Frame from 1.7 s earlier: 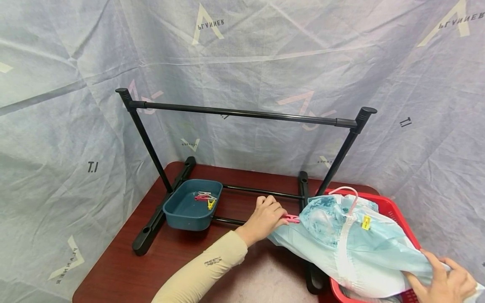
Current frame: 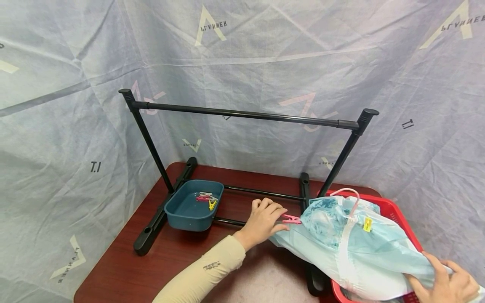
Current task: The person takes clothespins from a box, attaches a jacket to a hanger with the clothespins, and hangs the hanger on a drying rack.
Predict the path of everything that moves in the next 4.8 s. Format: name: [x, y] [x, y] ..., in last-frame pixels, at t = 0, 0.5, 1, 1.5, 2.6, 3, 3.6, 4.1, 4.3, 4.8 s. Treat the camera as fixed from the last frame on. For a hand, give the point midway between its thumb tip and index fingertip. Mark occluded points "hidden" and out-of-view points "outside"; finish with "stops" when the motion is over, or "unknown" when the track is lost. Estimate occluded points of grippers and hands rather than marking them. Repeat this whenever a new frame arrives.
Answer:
left hand: [289, 221] [285, 225] [284, 231] [286, 237] [288, 234] [290, 234] [289, 231] [290, 234] [289, 236] [286, 236]
right hand: [423, 267] [422, 266] [422, 267] [423, 267] [423, 263] [421, 262] [418, 258] [416, 258] stops

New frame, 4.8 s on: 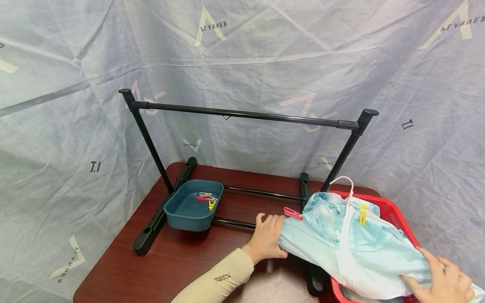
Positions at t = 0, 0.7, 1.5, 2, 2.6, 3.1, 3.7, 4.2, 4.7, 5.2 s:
light blue jacket pinned to a pink hanger: [354, 244] [353, 244] [352, 244] [351, 243] [349, 241] [344, 239] [342, 237] [339, 236] [337, 234] [332, 233]
left hand: [286, 237] [286, 238] [285, 241] [282, 239] [280, 238] [274, 235] [272, 235] [268, 233] [265, 232] [260, 231]

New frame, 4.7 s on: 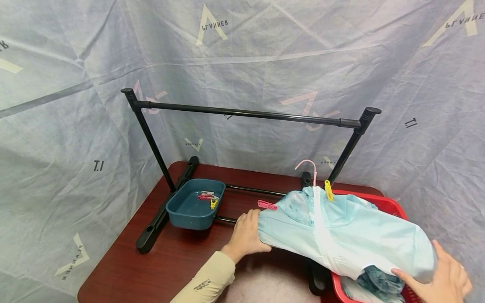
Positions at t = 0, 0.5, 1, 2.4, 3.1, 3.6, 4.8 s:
light blue jacket pinned to a pink hanger: [338, 233] [334, 232] [331, 230] [321, 224] [315, 221] [310, 219] [308, 220]
left hand: [266, 230] [261, 230] [258, 229] [245, 227] [238, 223] [233, 224] [232, 224]
right hand: [419, 254] [414, 252] [409, 254] [407, 252] [404, 252] [397, 255] [379, 265]

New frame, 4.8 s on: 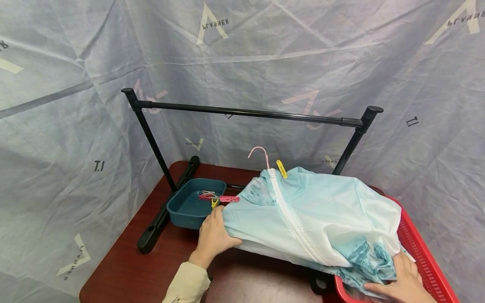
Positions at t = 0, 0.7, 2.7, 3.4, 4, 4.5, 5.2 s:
light blue jacket pinned to a pink hanger: [309, 219] [308, 220] [304, 230] stops
left hand: [234, 224] [233, 227] [234, 237] [232, 240] [232, 241] [231, 240] [228, 240]
right hand: [381, 264] [371, 269] [351, 262] [368, 249] [371, 247] [379, 245] [383, 243]

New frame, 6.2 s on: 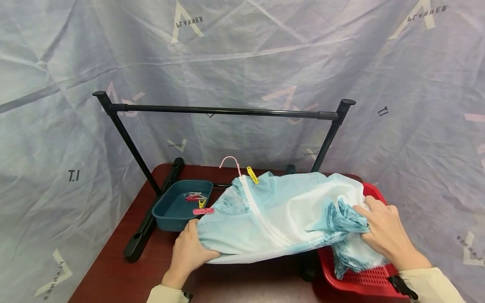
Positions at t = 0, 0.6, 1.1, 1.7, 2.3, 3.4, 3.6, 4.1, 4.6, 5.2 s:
light blue jacket pinned to a pink hanger: [280, 218] [271, 215] [261, 211] [249, 210] [237, 208] [221, 206] [218, 205] [211, 202] [202, 198] [202, 198]
left hand: [209, 237] [202, 235] [194, 233] [186, 232] [179, 230] [166, 230] [165, 229] [161, 226] [152, 224] [152, 222]
right hand: [361, 219] [350, 211] [338, 206] [322, 204] [301, 199] [275, 200] [268, 197] [258, 194] [246, 189] [246, 186]

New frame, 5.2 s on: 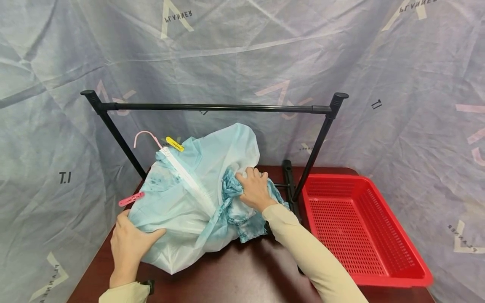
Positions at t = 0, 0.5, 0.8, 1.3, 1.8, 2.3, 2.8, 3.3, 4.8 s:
light blue jacket pinned to a pink hanger: [197, 195] [203, 197] [208, 198] [212, 199] [214, 200] [216, 200] [218, 201] [218, 202] [221, 205]
left hand: [146, 221] [152, 219] [154, 217] [157, 214] [159, 211] [160, 210] [161, 207] stops
right hand: [241, 183] [249, 187] [254, 192] [256, 192] [257, 194] [259, 195] [264, 193] [267, 186] [263, 179]

